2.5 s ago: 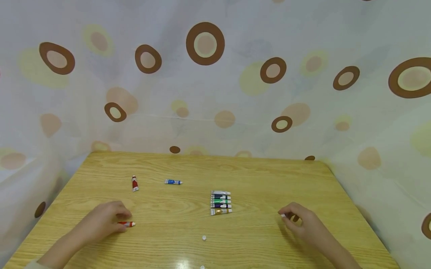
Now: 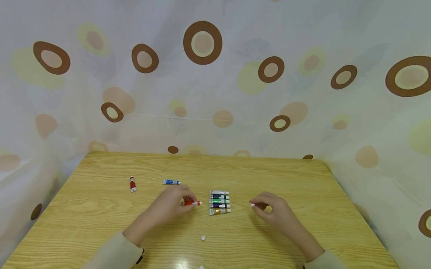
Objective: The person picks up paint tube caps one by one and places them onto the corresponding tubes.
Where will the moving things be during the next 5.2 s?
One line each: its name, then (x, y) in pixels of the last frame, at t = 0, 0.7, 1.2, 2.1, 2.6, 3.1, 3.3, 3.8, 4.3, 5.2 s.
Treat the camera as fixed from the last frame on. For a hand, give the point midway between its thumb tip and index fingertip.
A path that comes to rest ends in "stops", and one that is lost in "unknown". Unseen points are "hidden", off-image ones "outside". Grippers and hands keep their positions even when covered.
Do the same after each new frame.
orange-red paint tube: (191, 203) (209, 204) (214, 205) (214, 205) (214, 206) (215, 206) (214, 206) (215, 207) (215, 206) (217, 209)
small white cap: (253, 205) (233, 204) (228, 205) (226, 206) (228, 206) stops
left hand: (201, 203) (219, 203) (224, 204) (224, 206) (224, 205) (224, 205) (224, 206) stops
right hand: (254, 203) (236, 202) (231, 204) (230, 205) (231, 204) (234, 204) stops

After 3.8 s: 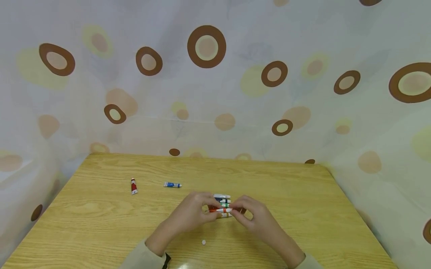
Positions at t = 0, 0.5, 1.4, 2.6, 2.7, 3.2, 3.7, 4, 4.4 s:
small white cap: (230, 210) (231, 210) (232, 212) (234, 213) (234, 213) (235, 216) (236, 216) (236, 215) (236, 213)

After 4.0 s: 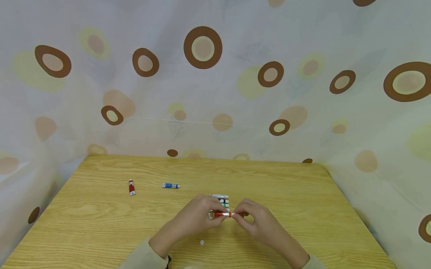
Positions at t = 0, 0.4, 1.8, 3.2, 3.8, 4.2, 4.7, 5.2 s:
small white cap: hidden hidden hidden hidden hidden hidden (206, 267) (211, 257)
left hand: (231, 214) (230, 211) (228, 214) (227, 218) (225, 220) (226, 219) (218, 210) (205, 200)
right hand: (237, 214) (238, 212) (240, 219) (219, 256) (205, 267) outside (209, 263) (213, 255)

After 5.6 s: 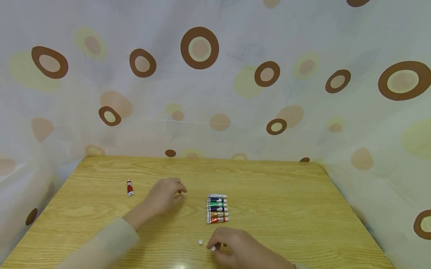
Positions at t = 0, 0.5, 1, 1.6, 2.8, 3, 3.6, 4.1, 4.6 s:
blue paint tube: (169, 186) (169, 187) (169, 185) (170, 188) (188, 194) (192, 197) (208, 207) (212, 211) (213, 213)
small white cap: (213, 249) (224, 234) (231, 228) (233, 224) (234, 217) (232, 216) (227, 210) stops
left hand: (191, 192) (183, 188) (180, 187) (180, 188) (196, 193) (201, 197) (214, 205) (219, 209) (221, 211)
right hand: (216, 247) (225, 231) (233, 226) (235, 223) (236, 214) (235, 214) (230, 208) stops

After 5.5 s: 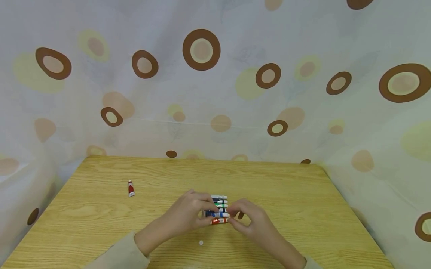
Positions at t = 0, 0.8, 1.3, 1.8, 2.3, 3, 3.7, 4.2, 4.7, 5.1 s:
blue paint tube: (214, 214) (213, 216) (214, 216) (215, 217) (215, 217) (215, 215) (221, 216) (217, 218) (218, 222) (218, 224)
small white cap: (228, 215) (226, 217) (227, 218) (227, 217) (227, 218) (228, 215) (229, 216) (229, 218) (230, 223) (228, 225)
left hand: (221, 214) (220, 215) (221, 215) (222, 215) (222, 215) (224, 214) (226, 212) (225, 216) (225, 220) (225, 223)
right hand: (232, 213) (230, 215) (231, 215) (230, 215) (230, 216) (231, 214) (233, 213) (233, 214) (233, 221) (232, 225)

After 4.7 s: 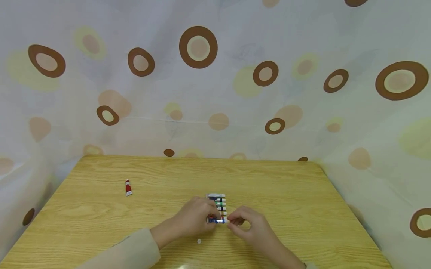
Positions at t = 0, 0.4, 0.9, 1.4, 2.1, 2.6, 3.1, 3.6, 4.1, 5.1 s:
dark red paint tube: (128, 188) (128, 188) (128, 188) (128, 188) (128, 188) (127, 188) (126, 187) (127, 187) (126, 183) (143, 185)
small white cap: (199, 241) (199, 241) (199, 241) (199, 241) (199, 241) (199, 241) (198, 241) (199, 241) (201, 232) (208, 219)
left hand: (223, 219) (223, 221) (222, 222) (214, 214) (186, 198) (157, 185) (142, 179) (138, 179) (138, 180) (156, 186)
right hand: (231, 219) (230, 223) (228, 226) (220, 230) (208, 235) (204, 238) (203, 239) (204, 239) (206, 231) (214, 219)

